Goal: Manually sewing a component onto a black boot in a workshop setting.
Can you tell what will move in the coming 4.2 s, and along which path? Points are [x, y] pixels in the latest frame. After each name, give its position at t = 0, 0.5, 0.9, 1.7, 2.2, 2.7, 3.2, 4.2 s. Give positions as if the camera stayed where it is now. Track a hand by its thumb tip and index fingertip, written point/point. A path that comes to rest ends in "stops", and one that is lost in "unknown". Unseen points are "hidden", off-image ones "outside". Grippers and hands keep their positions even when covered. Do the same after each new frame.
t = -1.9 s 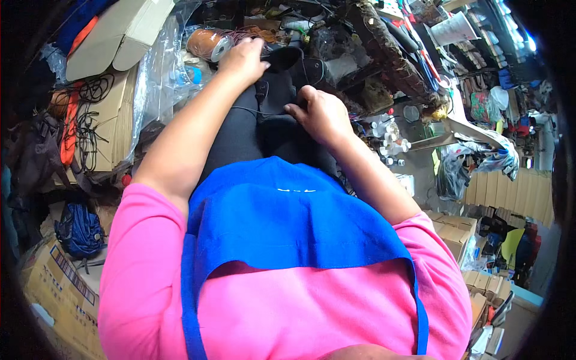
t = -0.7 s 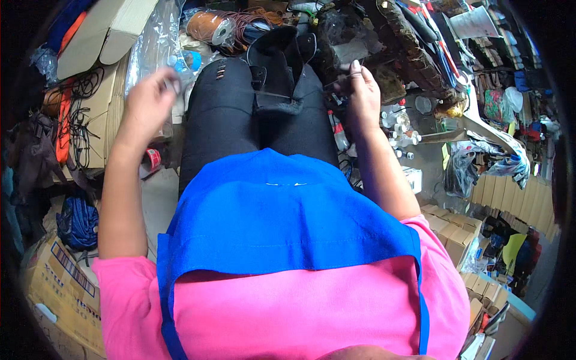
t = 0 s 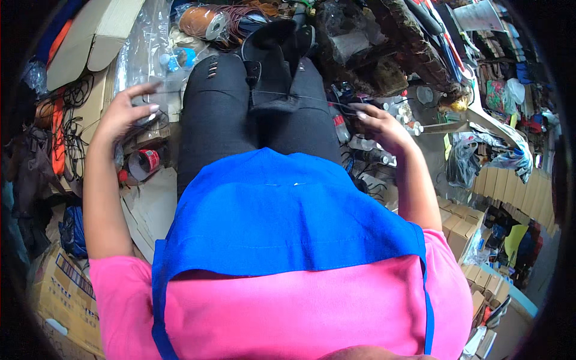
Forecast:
left hand: [158, 105]/[162, 92] [287, 79]/[294, 69] [287, 84]/[295, 77] [284, 91]/[300, 80] [282, 93]/[296, 82] [233, 92]/[254, 81] [255, 94]/[265, 86] [271, 99]/[280, 93]
right hand: [359, 112]/[350, 108] [322, 104]/[313, 91] [317, 104]/[313, 93] [318, 103]/[309, 91] [310, 102]/[301, 95] [315, 107]/[301, 94] [322, 103]/[303, 92] [314, 104]/[302, 94]

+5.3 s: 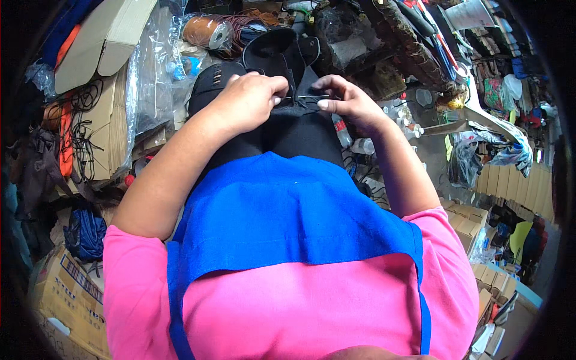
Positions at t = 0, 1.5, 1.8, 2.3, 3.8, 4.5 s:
black-handled awl: [315, 98] [358, 62] hidden hidden hidden hidden
steel sewing needle: [288, 98] [231, 74] hidden hidden hidden hidden
dark sewing thread: hidden [245, 97] [289, 100] [269, 101] hidden hidden
left hand: [274, 99]/[274, 95] [214, 84]/[218, 77] [261, 109]/[263, 108] [29, 132]/[29, 125] [280, 104]/[299, 96] [281, 98]/[286, 93]
right hand: [317, 102]/[316, 97] [374, 59]/[368, 61] [325, 105]/[324, 109] [408, 131]/[410, 127] [316, 108]/[306, 102] [318, 107]/[308, 104]

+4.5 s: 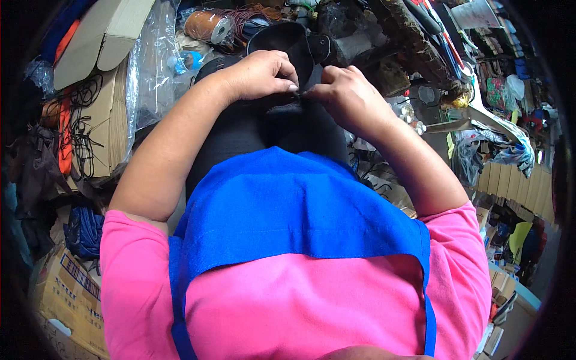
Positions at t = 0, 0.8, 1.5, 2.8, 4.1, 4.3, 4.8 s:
dark sewing thread: hidden [278, 102] [277, 99] [299, 97] hidden hidden hidden
left hand: [287, 93]/[292, 87] [285, 90]/[295, 80] [206, 119]/[201, 117] [279, 115]/[290, 97] [293, 81]/[299, 74] [293, 82]/[302, 76] [291, 89]/[308, 78]
right hand: [324, 102]/[315, 99] [320, 104]/[316, 101] [445, 88]/[431, 81] [310, 102]/[322, 98] [332, 99]/[318, 89] [330, 91]/[317, 85] [330, 93]/[318, 88]

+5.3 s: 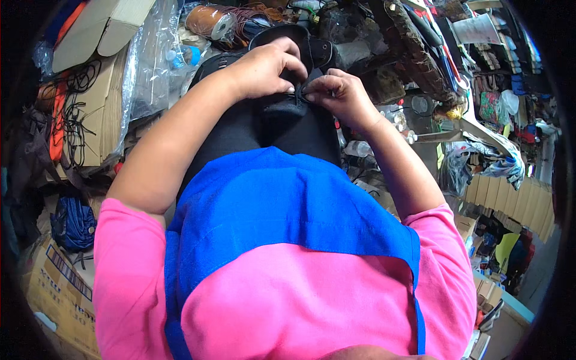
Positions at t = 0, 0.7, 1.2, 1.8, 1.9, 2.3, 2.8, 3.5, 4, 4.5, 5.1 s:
steel sewing needle: hidden [268, 98] [295, 95] [291, 92] [291, 93] [292, 93] [292, 93] [287, 91] stops
left hand: [283, 84]/[298, 70] [244, 99]/[252, 89] [273, 98]/[283, 91] [265, 93]/[278, 90] [266, 94]/[278, 91] [277, 90]/[283, 86] [278, 93]/[285, 89] [269, 95]/[274, 90] [279, 96]/[281, 89] stops
right hand: [313, 99]/[308, 91] [318, 115]/[304, 96] [329, 104]/[309, 93] [324, 96]/[308, 91] [322, 95]/[306, 91] [319, 98]/[305, 92] [319, 101]/[306, 91] [315, 101]/[307, 89] [312, 99]/[303, 86] [311, 98]/[303, 87] [311, 103]/[305, 89]

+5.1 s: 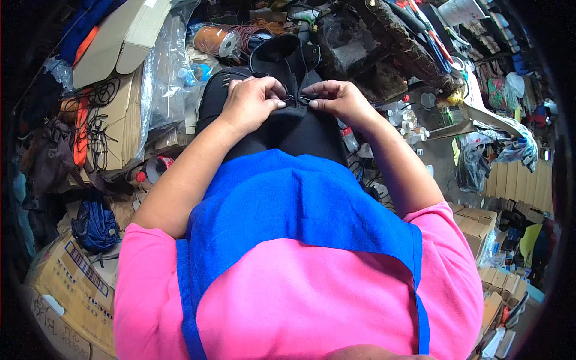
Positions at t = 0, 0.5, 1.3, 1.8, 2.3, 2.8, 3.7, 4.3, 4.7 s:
black-handled awl: [311, 96] hidden hidden hidden [355, 61] [372, 105] hidden hidden hidden
steel sewing needle: [288, 98] hidden hidden hidden [221, 83] hidden hidden hidden hidden
dark sewing thread: hidden hidden [314, 92] [297, 91] [276, 90] [276, 95] hidden hidden hidden
left hand: [279, 105]/[279, 95] [288, 101]/[284, 94] [282, 101]/[285, 98] [277, 103]/[279, 97] [210, 91]/[208, 88] [99, 118]/[98, 105] [291, 95]/[292, 84] [288, 101]/[297, 93] [282, 99]/[295, 92]
right hand: [311, 106]/[304, 93] [302, 102]/[306, 98] [333, 91]/[335, 90] [317, 98]/[307, 93] [352, 57]/[348, 58] [378, 111]/[377, 104] [318, 90]/[313, 84] [317, 104]/[310, 98] [311, 101]/[306, 101]

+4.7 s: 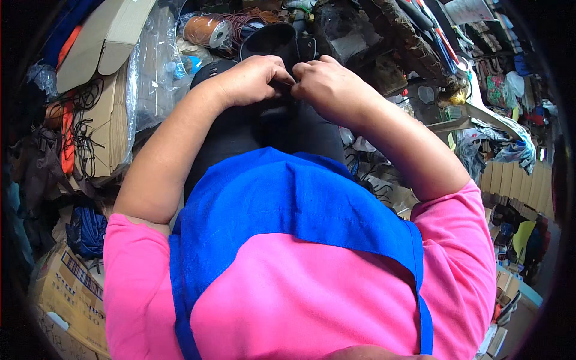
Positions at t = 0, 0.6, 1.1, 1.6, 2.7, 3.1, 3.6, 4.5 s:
black-handled awl: hidden hidden hidden hidden hidden [348, 90] [316, 91] [391, 71]
dark sewing thread: hidden hidden [274, 89] [268, 88] [274, 87] [301, 91] hidden hidden
left hand: [276, 95]/[290, 86] [276, 89]/[279, 59] [203, 74]/[194, 92] [189, 47]/[189, 69] [271, 119]/[278, 102] [269, 116]/[274, 98] [282, 75]/[288, 64] [266, 118]/[273, 99]
right hand: [307, 97]/[302, 97] [301, 92]/[296, 88] [342, 55]/[335, 66] [354, 69]/[354, 93] [312, 106]/[326, 103] [353, 106]/[359, 111] [329, 101]/[316, 88] [391, 65]/[390, 53]

